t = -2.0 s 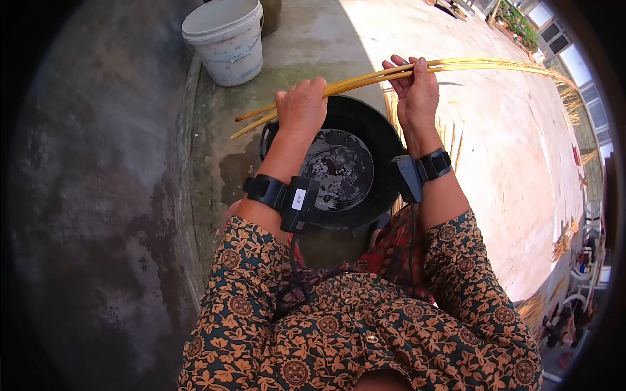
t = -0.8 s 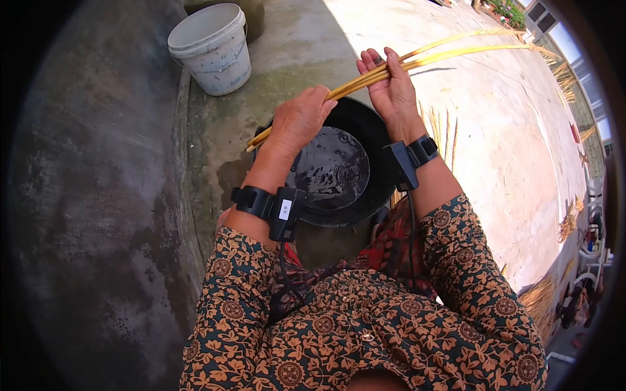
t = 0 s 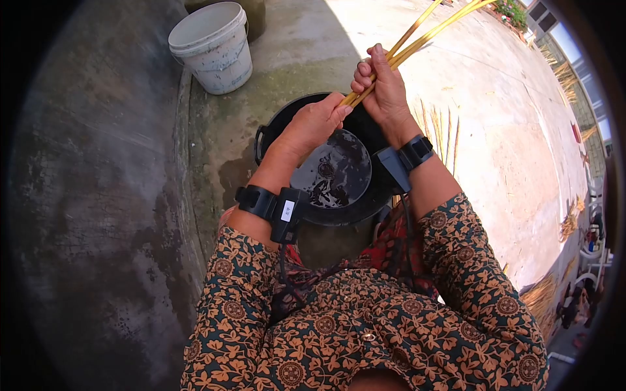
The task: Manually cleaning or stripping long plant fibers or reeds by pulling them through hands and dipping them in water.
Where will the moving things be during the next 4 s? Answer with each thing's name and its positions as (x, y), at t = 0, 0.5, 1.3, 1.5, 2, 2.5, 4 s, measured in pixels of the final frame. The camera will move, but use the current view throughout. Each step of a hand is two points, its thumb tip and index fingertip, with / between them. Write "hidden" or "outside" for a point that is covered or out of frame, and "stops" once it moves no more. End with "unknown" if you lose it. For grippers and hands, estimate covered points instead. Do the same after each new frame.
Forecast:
bunch of long yellow reeds: (393, 59) (278, 73) (284, 91) (286, 93) (293, 97) (314, 95) (467, 209)
left hand: (349, 109)/(342, 113) (288, 60)/(294, 60) (252, 66)/(257, 67) (247, 71)/(259, 72) (245, 78)/(254, 75) (247, 78)/(260, 79) (289, 114)/(291, 114)
right hand: (379, 47)/(368, 52) (326, 105)/(333, 99) (369, 130)/(375, 129) (377, 129)/(383, 127) (390, 130)/(395, 124) (393, 120)/(406, 120) (457, 237)/(464, 231)

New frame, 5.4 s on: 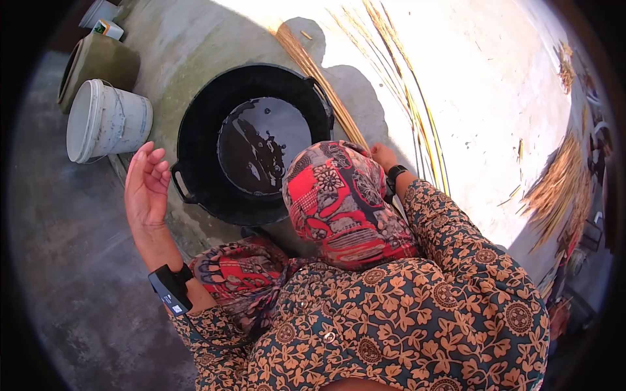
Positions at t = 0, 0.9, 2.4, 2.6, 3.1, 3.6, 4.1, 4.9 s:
bunch of long yellow reeds: (342, 112) (353, 106) (167, 48) (111, 141) (136, 122) (167, 144) (155, 116) (152, 96)
left hand: (140, 154)/(150, 144) (140, 143)/(149, 133) (105, 164)/(116, 143) (79, 188)/(88, 151) (106, 151)/(112, 136) (127, 154)/(137, 145) (129, 144)/(136, 136) (153, 126)/(160, 124)
right hand: (366, 157)/(373, 153) (371, 152)/(376, 150) (69, 131)/(97, 123) (138, 178)/(153, 153) (253, 117)/(256, 99) (323, 88)/(322, 89) (127, 141)/(140, 153) (98, 166)/(107, 146)

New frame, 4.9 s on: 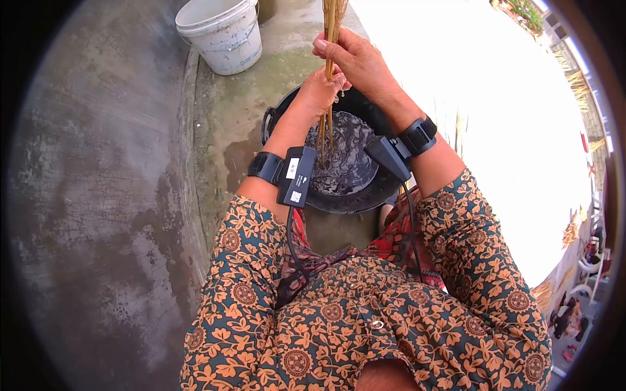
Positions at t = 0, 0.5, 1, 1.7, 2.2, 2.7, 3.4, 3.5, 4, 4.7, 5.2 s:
bunch of long yellow reeds: (331, 54) (333, 52) (338, 45) (307, 47) (326, 42) (330, 48) (369, 36) (376, 43) (336, 59) (354, 54) (316, 54)
left hand: (343, 73)/(344, 77) (349, 67)/(349, 56) (353, 75)/(356, 76) (299, 46)/(324, 46) (315, 49)/(342, 47) (317, 52)/(341, 49) (347, 58)/(355, 57) (368, 76)/(366, 74) (352, 68)/(358, 64) (339, 59)/(366, 49) (301, 48)/(324, 43)
right hand: (318, 42)/(320, 42) (324, 49)/(314, 46) (326, 39)/(323, 39) (318, 43)/(305, 35) (342, 38)/(317, 35) (323, 55)/(312, 46) (362, 28)/(345, 28) (381, 18)/(365, 21) (376, 33)/(360, 30) (366, 48)/(355, 40) (332, 59)/(322, 48)

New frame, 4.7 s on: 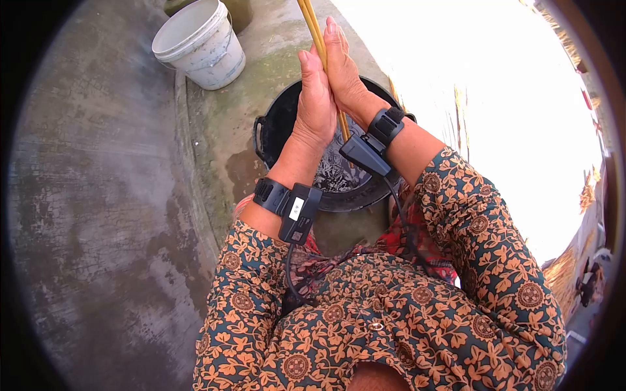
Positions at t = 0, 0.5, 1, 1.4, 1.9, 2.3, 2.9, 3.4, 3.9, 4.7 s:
bunch of long yellow reeds: (318, 41) (280, 51) (313, 36) (354, 13) (320, 24) (289, 38) (254, 48) (284, 38) (369, 12) outside
left hand: (297, 53)/(331, 33) (260, 50)/(288, 37) (280, 45)/(297, 41) (354, 79)/(350, 85) (298, 49)/(317, 48) (276, 51)/(311, 38) (253, 53)/(279, 44) (253, 57)/(286, 41) (316, 60)/(331, 82) (284, 56)/(304, 59)
right hand: (328, 32)/(322, 26) (292, 54)/(287, 43) (300, 38)/(294, 48) outside/(334, 5) (307, 27)/(302, 35) (307, 35)/(296, 32) (268, 73)/(270, 52) (283, 59)/(285, 66) outside/(344, 5) (330, 15)/(332, 13)

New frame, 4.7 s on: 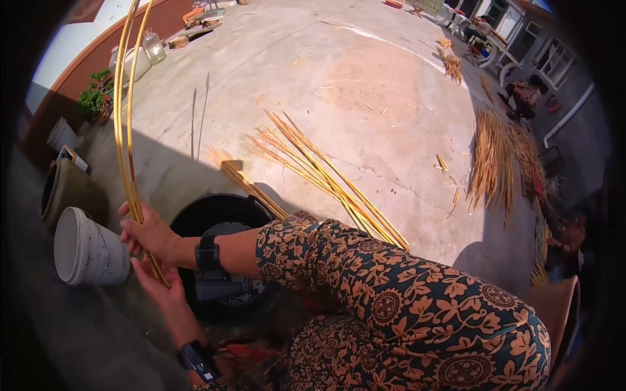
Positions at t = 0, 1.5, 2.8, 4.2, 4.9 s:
bunch of long yellow reeds: (125, 171) (111, 256) (105, 279) (109, 275) (92, 249)
left hand: (133, 259)/(145, 249) (123, 267)/(137, 247) (108, 266)/(119, 253) (116, 262)/(124, 249) (103, 250)/(116, 242)
right hand: (124, 220)/(125, 213) (126, 253)/(126, 239) (130, 279)/(155, 291) (144, 280)/(151, 281) (163, 296)/(167, 294)

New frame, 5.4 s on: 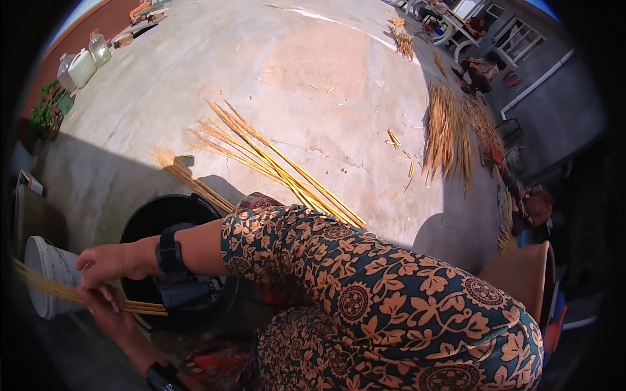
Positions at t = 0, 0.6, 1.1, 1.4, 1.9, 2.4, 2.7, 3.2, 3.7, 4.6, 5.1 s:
bunch of long yellow reeds: (64, 290) (57, 201) (61, 242) (67, 255) (62, 245) (66, 249) (64, 256) (82, 259) (78, 283) (75, 300) (85, 281)
left hand: (81, 286)/(94, 281) (128, 263)/(134, 265) (134, 261)/(134, 255) (131, 262)/(131, 253) (124, 261)/(126, 252) (115, 268)/(113, 259) (115, 267)/(110, 253) (114, 261)/(112, 250) (67, 308)/(67, 264) (73, 316)/(72, 287) (80, 299)/(75, 258)
right hand: (87, 276)/(87, 278) (64, 235)/(74, 250) (66, 262)/(80, 267) (77, 268)/(84, 268) (68, 262)/(73, 261) (68, 267)/(75, 267) (70, 274)/(72, 270) (72, 282)/(74, 283) (79, 303)/(69, 287) (84, 299)/(75, 290) (81, 284)/(66, 264)

